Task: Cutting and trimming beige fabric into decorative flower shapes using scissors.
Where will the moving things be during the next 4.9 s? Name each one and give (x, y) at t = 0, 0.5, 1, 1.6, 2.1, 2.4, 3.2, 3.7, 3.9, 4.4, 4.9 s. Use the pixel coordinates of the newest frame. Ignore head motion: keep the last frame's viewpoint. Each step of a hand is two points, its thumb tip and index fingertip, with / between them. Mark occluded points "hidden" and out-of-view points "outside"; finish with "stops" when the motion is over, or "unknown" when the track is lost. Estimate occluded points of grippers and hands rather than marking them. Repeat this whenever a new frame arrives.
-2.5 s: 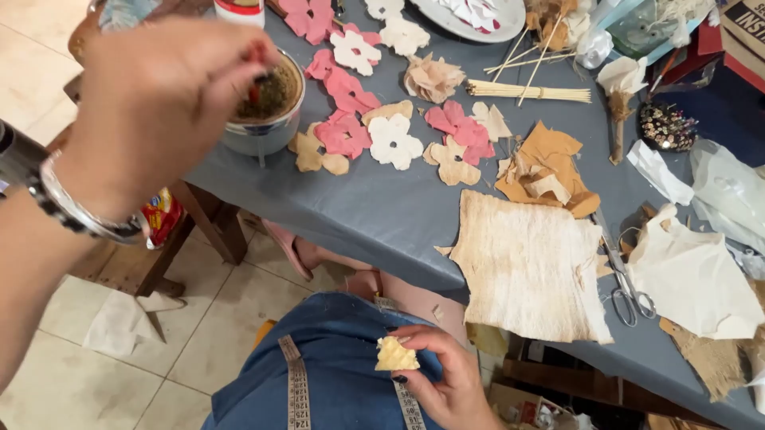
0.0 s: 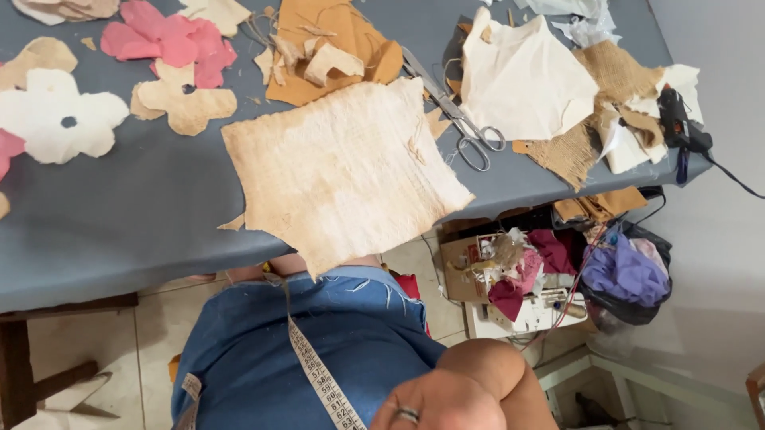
metal scissors: (457, 117) (457, 117) (469, 123) (644, 1) (388, 84) hidden hidden (597, 38) (432, 148) (440, 166) (424, 181)
large beige fabric sheet: (344, 173) (344, 173) (346, 176) (326, 120) (310, 77) (479, 35) (513, 5) (358, 77) (336, 183) (345, 189) (345, 189)
white fabric flower template: (62, 117) (62, 117) (62, 117) (62, 117) (62, 117) (62, 117) (62, 117) (62, 117) (62, 117) (62, 117) (56, 99)
beige fabric scraps: hidden hidden hidden (375, 205) (375, 205) (386, 179) (406, 43) stops

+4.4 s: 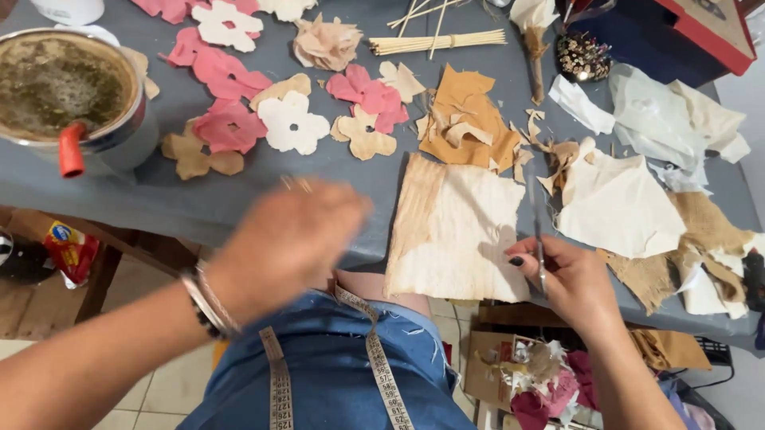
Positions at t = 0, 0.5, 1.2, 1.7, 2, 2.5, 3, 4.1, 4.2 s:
metal scissors: (538, 239) (524, 245) (504, 240) (496, 224) (519, 234) (571, 318) (568, 328) stops
large beige fabric sheet: (457, 229) (457, 229) (452, 221) (417, 210) (418, 209) (401, 218) (399, 214) (399, 215) (390, 218)
white fabric flower template: (292, 124) (294, 107) (446, 326) (413, 293) (391, 246) (484, 274) (464, 274) (467, 277) (457, 280)
left hand: (337, 229)/(366, 217) (292, 120)/(312, 116) (408, 285)/(437, 301) (387, 253)/(403, 264) (358, 214)/(369, 208) (497, 302)/(487, 293) (488, 303)/(480, 296) (482, 304)/(480, 298) (482, 327)/(477, 315)
right hand: (515, 257)/(514, 255) (527, 277)/(548, 272) (520, 268)/(557, 260) (503, 253)/(544, 249) (527, 274)/(556, 272) (503, 315)/(516, 320) (493, 309)/(513, 318) stops

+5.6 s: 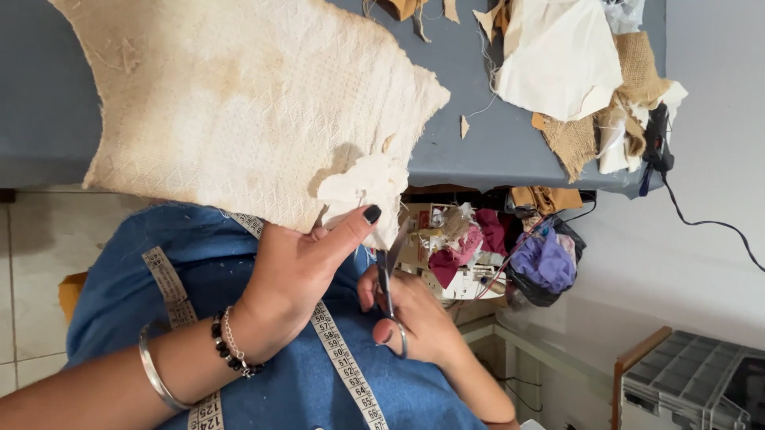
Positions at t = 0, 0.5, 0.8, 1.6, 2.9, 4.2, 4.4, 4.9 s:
metal scissors: (386, 272) (384, 267) (383, 269) (383, 277) (382, 260) (385, 270) (398, 267) (431, 236)
large beige fabric sheet: (245, 102) (250, 102) (251, 111) (251, 116) (237, 105) (256, 104) (274, 105) (362, 128)
white fabric flower template: (362, 193) (360, 195) (360, 201) (357, 205) (343, 205) (353, 220) (375, 220) (425, 210)
left hand: (371, 219)/(366, 178) (373, 228)/(367, 177) (375, 226)/(367, 173) (369, 226)/(362, 179) (357, 228)/(353, 178) (365, 220)/(355, 171) (388, 222)/(379, 167) (448, 206)/(433, 172)
right hand: (385, 330)/(367, 307) (375, 323)/(370, 313) (374, 320)/(372, 315) (378, 329)/(376, 315) (377, 324)/(381, 310) (381, 328)/(391, 322) (401, 333)/(396, 320) (427, 301)/(390, 287)

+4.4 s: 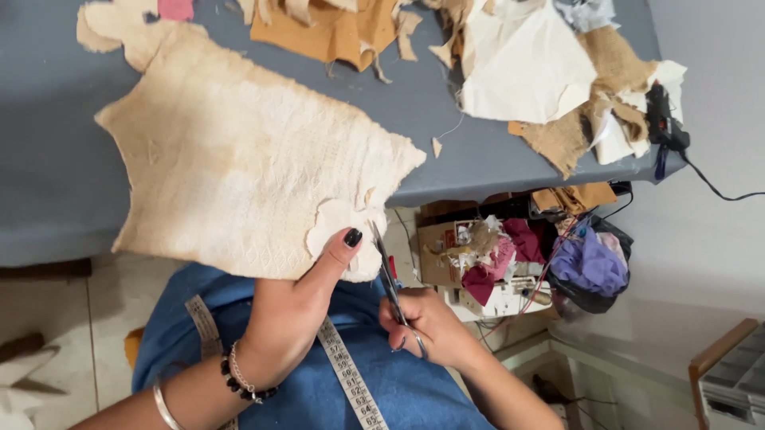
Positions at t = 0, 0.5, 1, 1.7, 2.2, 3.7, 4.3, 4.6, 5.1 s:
metal scissors: (388, 281) (407, 247) (412, 255) (377, 296) (356, 273) (349, 212) (424, 184) (413, 182) (385, 147)
large beige fabric sheet: (245, 161) (318, 166) (312, 173) (233, 171) (195, 173) (213, 140) (355, 119) (317, 114) (256, 101)
white fabric flower template: (344, 239) (385, 224) (379, 223) (285, 258) (271, 253) (271, 227) (312, 188) (286, 184) (272, 155)
left hand: (353, 239)/(344, 195) (397, 217)/(392, 191) (395, 211)/(391, 231) (291, 262)/(274, 206) (266, 266)/(266, 224) (264, 228)/(289, 141) (331, 192)/(295, 149) (313, 192)/(254, 129) (280, 144)/(289, 111)
right hand: (392, 339)/(397, 332) (402, 304)/(383, 300) (428, 322)/(384, 324) (408, 354)/(410, 340) (356, 330)/(374, 318) (367, 287)/(399, 280) (446, 249)/(455, 238) (423, 243)/(443, 227) (398, 217)/(426, 215)

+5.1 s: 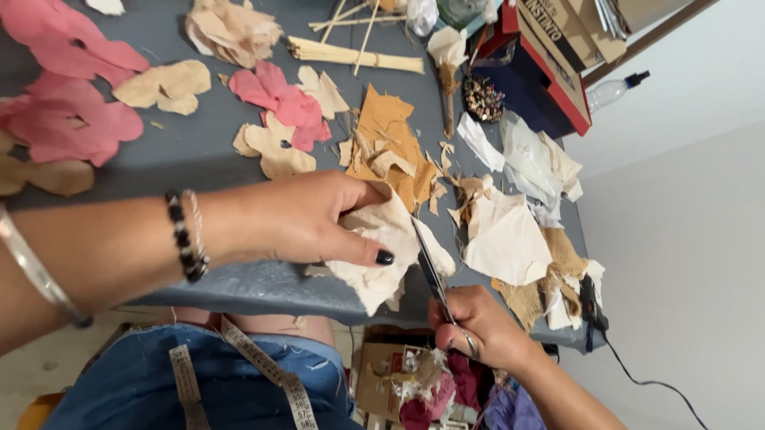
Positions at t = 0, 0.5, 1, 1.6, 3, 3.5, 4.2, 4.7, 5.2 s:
metal scissors: (433, 275) (421, 274) (412, 278) (413, 271) (382, 220) (556, 67) (522, 116) (557, 141) (518, 126)
large beige fabric sheet: (394, 233) (391, 226) (381, 209) (377, 202) (331, 231) (349, 235) stops
white fabric flower template: (368, 263) (358, 244) (341, 254) (337, 257) (241, 334) (428, 65) (420, 126) (407, 112) (416, 126)
small beige fabric piece: hidden hidden hidden hidden (230, 411) (417, 97) (416, 157) (412, 81) (420, 102)
left hand: (387, 260)/(384, 234) (381, 225)/(375, 220) (351, 243)/(384, 191) (345, 244)/(387, 183) (269, 354)/(272, 343) (446, 52)/(442, 20) (436, 123)/(435, 95) (412, 97)/(400, 71) (425, 110)/(431, 84)
right hand: (443, 335)/(446, 336) (427, 330)/(432, 339) (427, 335)/(429, 328) (418, 334)/(427, 327) (381, 255)/(395, 238) (512, 73)/(473, 65) (453, 108)/(450, 109) (487, 106)/(491, 102) (446, 115)/(445, 116)

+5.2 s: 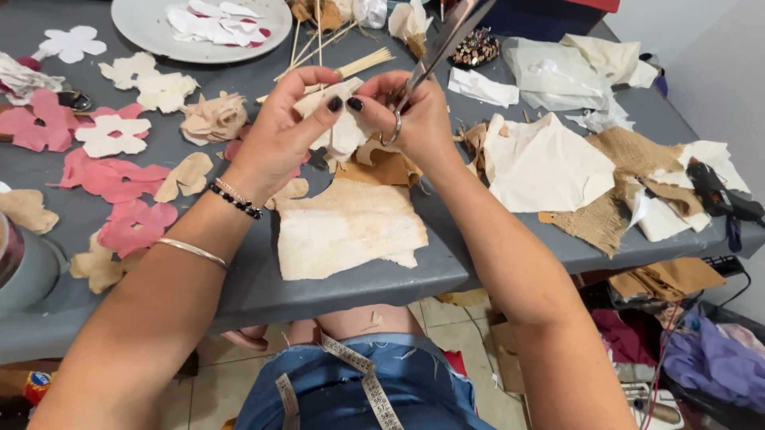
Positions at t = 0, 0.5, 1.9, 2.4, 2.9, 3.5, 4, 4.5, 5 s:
small beige fabric piece: (329, 99) (338, 140) (337, 138) (310, 90) (300, 88) (308, 97) (307, 98) (310, 100) (314, 96)
left hand: (334, 104)/(332, 81) (305, 73)/(337, 73) (297, 66)/(332, 74) (329, 90)/(336, 76) (326, 91)/(327, 66) (335, 110)/(340, 79) (335, 108)/(324, 90) (334, 108)/(324, 91) (325, 91)/(323, 80)

